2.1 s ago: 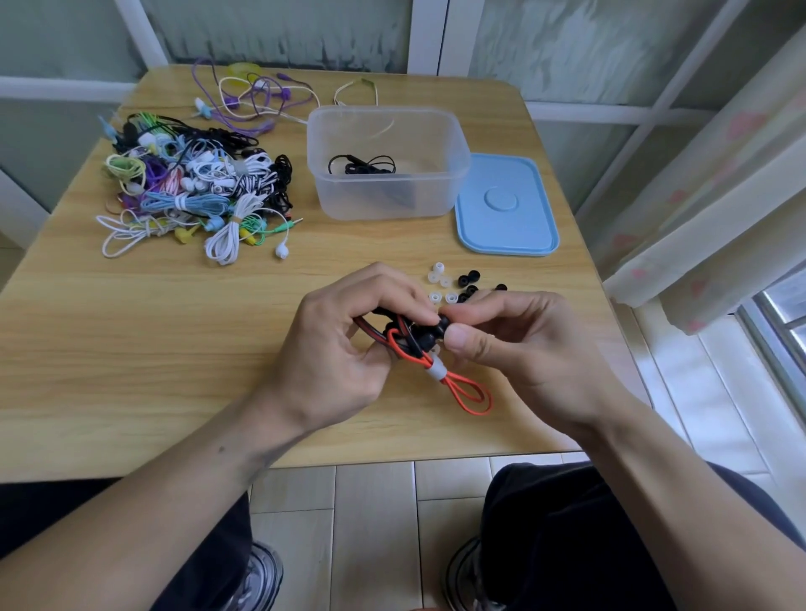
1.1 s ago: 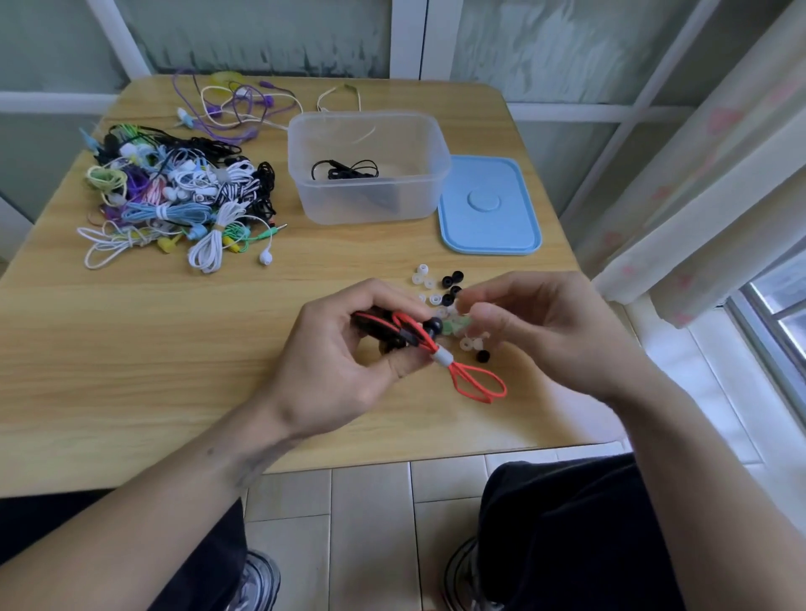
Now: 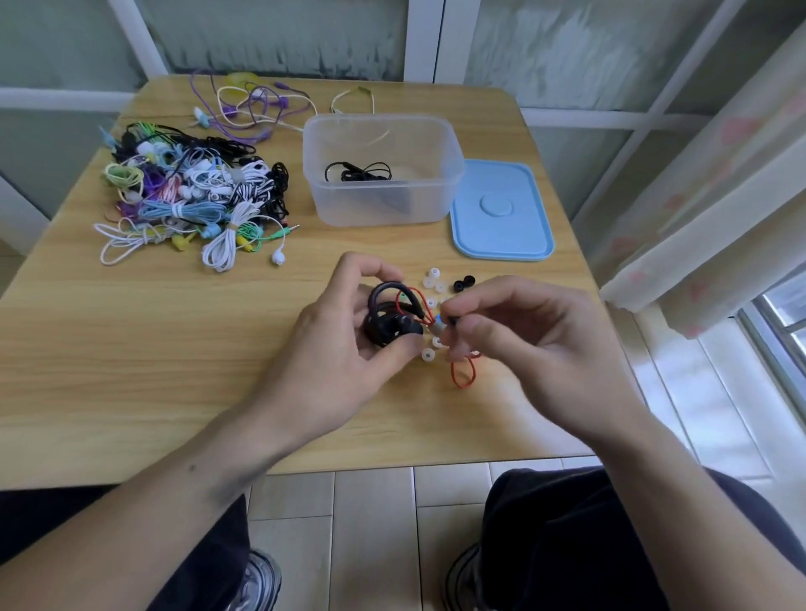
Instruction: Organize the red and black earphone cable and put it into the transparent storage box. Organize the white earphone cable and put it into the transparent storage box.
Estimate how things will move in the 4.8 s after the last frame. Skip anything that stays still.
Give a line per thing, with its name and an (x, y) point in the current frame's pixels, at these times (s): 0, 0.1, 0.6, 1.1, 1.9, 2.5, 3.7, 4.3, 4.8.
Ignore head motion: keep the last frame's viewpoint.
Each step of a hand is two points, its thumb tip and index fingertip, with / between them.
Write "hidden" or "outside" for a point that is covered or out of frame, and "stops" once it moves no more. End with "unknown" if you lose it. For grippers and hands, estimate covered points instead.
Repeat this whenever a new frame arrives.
red and black earphones: (403, 320) (401, 316) (411, 314) (413, 317) (416, 315) (421, 319) (422, 290) (409, 214) (387, 157)
black ear tip: (451, 321) (449, 321) (439, 322) (434, 329) (435, 324) (433, 330) hidden hidden hidden
left hand: (432, 340)/(403, 277) (433, 341)/(412, 271) (435, 342)/(426, 266) (436, 351)/(406, 294) (436, 351)/(413, 288) (434, 349)/(418, 301) (404, 280)/(406, 261) (388, 204)/(411, 202) (256, 192)/(235, 148)
right hand: (463, 324)/(450, 313) (440, 331)/(437, 310) (454, 330)/(439, 308) (447, 337)/(444, 318) (450, 326)/(432, 314) (447, 335)/(434, 326) (477, 279)/(485, 283) (423, 236)/(444, 180) (399, 136)/(397, 138)

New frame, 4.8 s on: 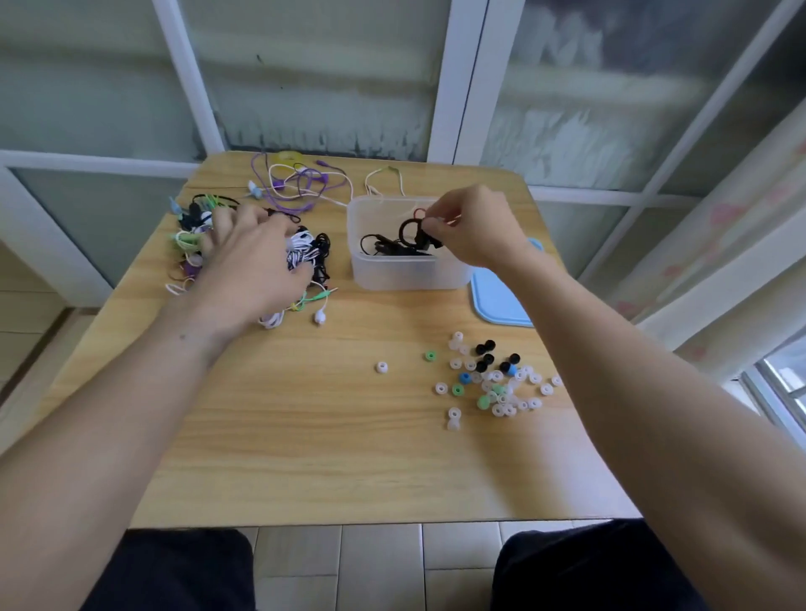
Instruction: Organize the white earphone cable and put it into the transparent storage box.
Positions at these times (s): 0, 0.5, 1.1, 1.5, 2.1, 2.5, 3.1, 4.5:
red and black earphones: (418, 233) (435, 239) stops
white bundled earphones: (273, 315) (264, 310) (321, 307) (374, 372) (383, 440) (374, 423) (383, 424) (410, 423)
translucent white ear tip: (452, 425) (452, 425) (452, 425) (452, 425) (452, 421) (454, 401) (458, 368) (449, 383)
left hand: (307, 261)/(292, 224) (281, 291)/(266, 262) (334, 297)/(324, 286) (388, 378)/(395, 333) (408, 385)/(390, 373) (395, 392)/(426, 368) (428, 390)/(426, 373) (438, 401)/(448, 383)
right hand: (431, 218)/(428, 218) (427, 214)/(423, 206) (388, 311)/(390, 279) (417, 364)/(417, 364) (449, 427)/(453, 419) (459, 390)/(460, 393) (453, 387)/(462, 371) (457, 393)/(453, 379)

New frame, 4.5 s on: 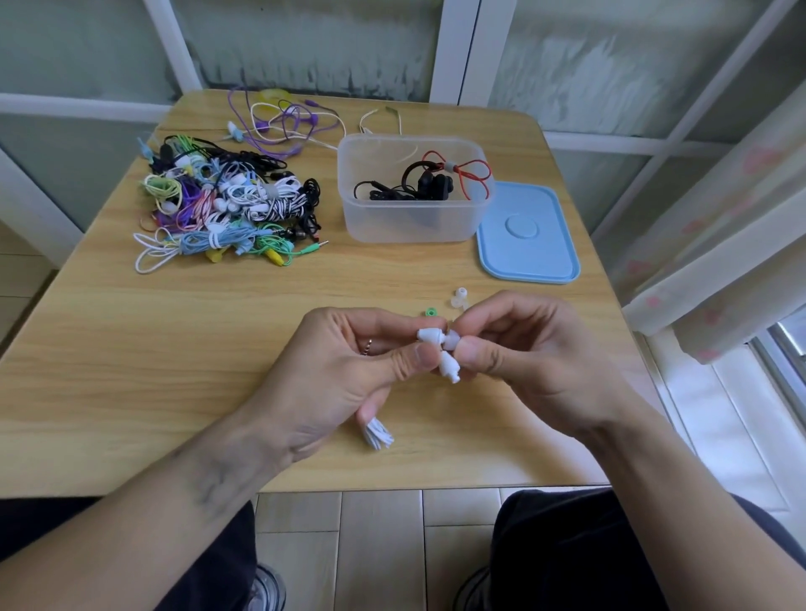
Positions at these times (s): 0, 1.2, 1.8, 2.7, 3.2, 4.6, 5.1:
white bundled earphones: (403, 384) (406, 399) (368, 373) (371, 377) (374, 369) stops
translucent white ear tip: (451, 340) (450, 367) (407, 309) (412, 304) (407, 294) (407, 318) (411, 329)
white ear tip: hidden hidden hidden (460, 324) (450, 321) (434, 351) (434, 361)
left hand: (438, 361)/(450, 340) (447, 386)/(450, 375) (403, 312)/(413, 316) (411, 311)/(418, 306) (422, 345)/(418, 295) (439, 361)/(421, 321) (429, 371)/(425, 336)
right hand: (460, 351)/(455, 336) (458, 390)/(460, 366) (505, 310)/(508, 307) (468, 337)/(462, 319) (452, 333)/(445, 310) (442, 361)/(432, 353) (440, 374)/(436, 363)

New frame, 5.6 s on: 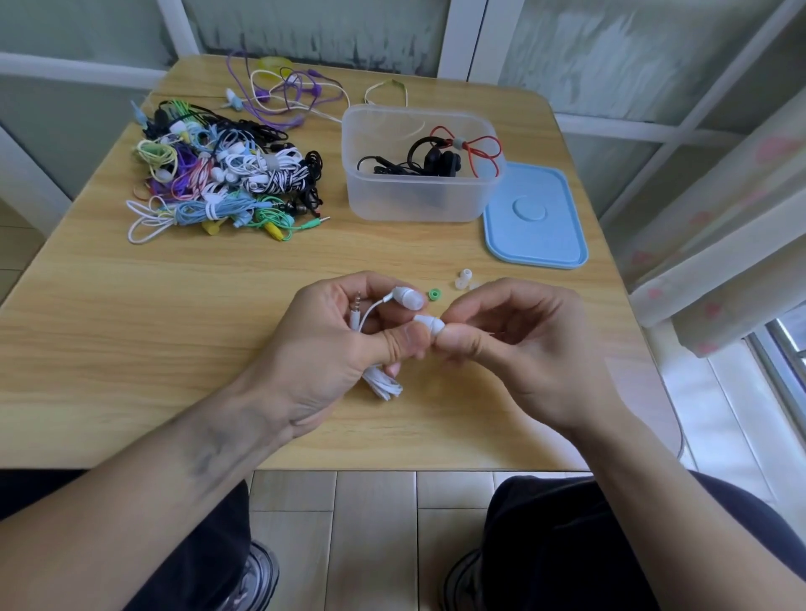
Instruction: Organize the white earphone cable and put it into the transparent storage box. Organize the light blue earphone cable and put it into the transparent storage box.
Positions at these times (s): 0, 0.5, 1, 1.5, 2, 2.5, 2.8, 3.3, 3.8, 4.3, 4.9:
white bundled earphones: (380, 344) (380, 317) (388, 156) (384, 166) stops
light blue earphones: (213, 209) (213, 209) (213, 209) (240, 206) (257, 211) (381, 307) (389, 333) (398, 356) (388, 353) (399, 342) (402, 346)
white ear tip: (466, 273) (466, 273) (466, 273) (466, 273) (466, 273) (466, 273) (466, 273) (466, 273) (463, 281) (442, 303) (429, 313)
left hand: (444, 344)/(427, 309) (392, 251)/(415, 243) (317, 168)/(330, 159) (262, 211)/(244, 163) (258, 158)/(258, 148) (378, 282)/(368, 244) (404, 326)/(403, 292) (421, 325)/(434, 328) (409, 314)/(427, 325) (420, 303)/(418, 300) (415, 306)/(415, 304)
right hand: (443, 336)/(450, 325) (408, 325)/(430, 267) (421, 159)/(413, 158) (382, 106)/(380, 121) (291, 212)/(312, 171) (389, 326)/(400, 296) (397, 354)/(422, 309) (494, 274)/(481, 257) (471, 269)/(459, 271) (448, 302)/(446, 296) (438, 317)/(436, 309)

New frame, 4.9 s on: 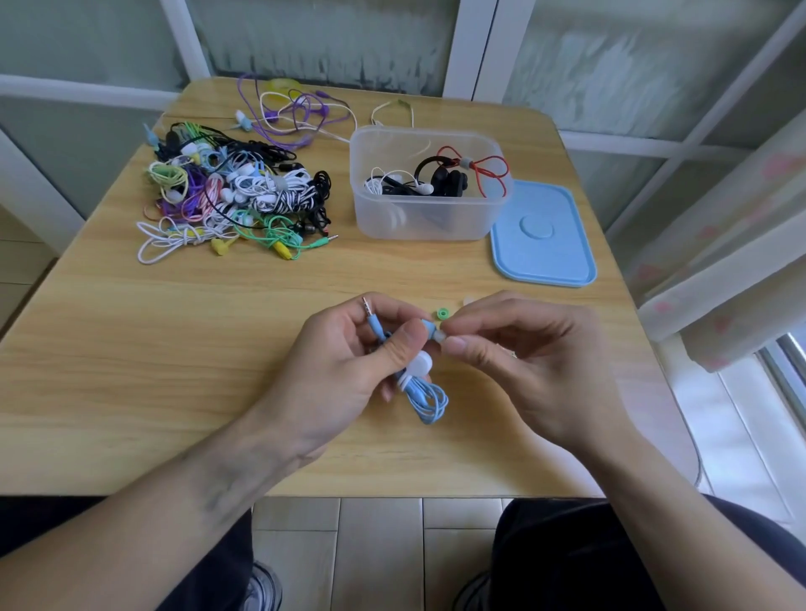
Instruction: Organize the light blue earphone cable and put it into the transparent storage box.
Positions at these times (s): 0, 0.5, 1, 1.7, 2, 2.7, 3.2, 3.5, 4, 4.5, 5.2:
light blue earphones: (413, 372) (420, 386) (416, 400) (419, 389) (428, 394) (441, 410) (439, 402) (441, 401) (440, 392) (437, 383) (425, 385)
white ear tip: (440, 336) (443, 349) (439, 363) (443, 344) (448, 350) (461, 368) (479, 392) (473, 373) (471, 368) (458, 381) hidden
white ear tip: (487, 357) (487, 357) (487, 357) (487, 357) (487, 357) (489, 355) (491, 354) (482, 351) (485, 337) (458, 347) (449, 357)
left hand: (426, 330)/(426, 327) (435, 338)/(434, 340) (432, 358)/(428, 353) (437, 344)/(432, 341) (433, 340)/(437, 349) (453, 360)/(450, 364) (466, 394)/(453, 361) (468, 374)/(472, 355) (431, 341)/(454, 326) (442, 333)/(443, 325) (443, 352)/(438, 340)
right hand: (449, 341)/(447, 332) (450, 355)/(443, 339) (444, 369)/(443, 358) (442, 355)/(440, 344) (534, 319)/(527, 309) (486, 355)/(483, 349) (503, 364)/(499, 347) (490, 364)/(482, 342) (494, 344)/(487, 335) (464, 355)/(466, 344) (455, 371)/(457, 355)

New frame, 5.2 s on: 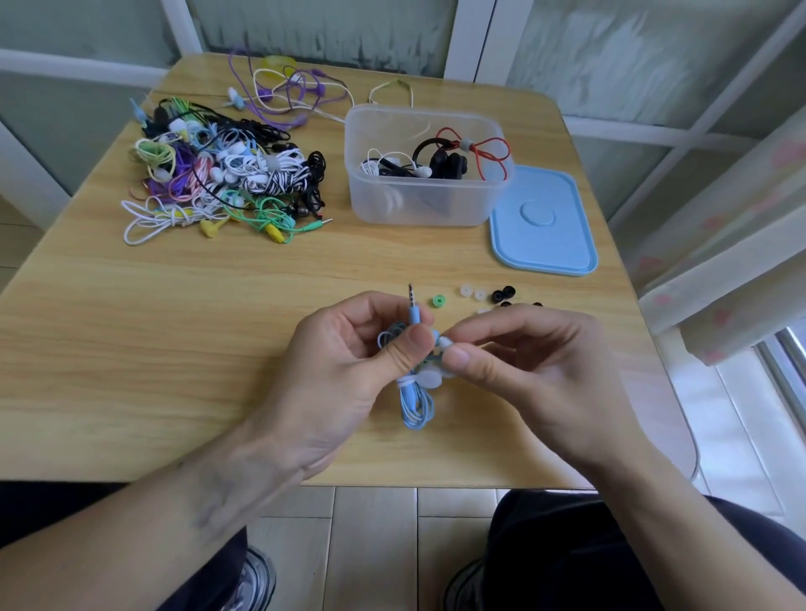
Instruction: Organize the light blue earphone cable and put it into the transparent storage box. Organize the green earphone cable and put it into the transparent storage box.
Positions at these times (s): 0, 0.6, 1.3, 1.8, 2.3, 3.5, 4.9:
light blue earphones: (416, 372) (417, 388) (417, 383) (413, 383) (410, 386) (418, 390) (423, 244)
left hand: (437, 339)/(432, 326) (436, 346)/(437, 339) (439, 348)/(437, 338) (439, 345)/(436, 336) (443, 353)/(436, 340) (455, 351)/(448, 344) (365, 197)/(380, 217)
right hand: (449, 358)/(451, 342) (451, 371)/(449, 356) (463, 359)/(459, 356) (456, 364)/(450, 355) (455, 365)/(444, 362) (458, 363)/(452, 358) (432, 232)/(430, 229)

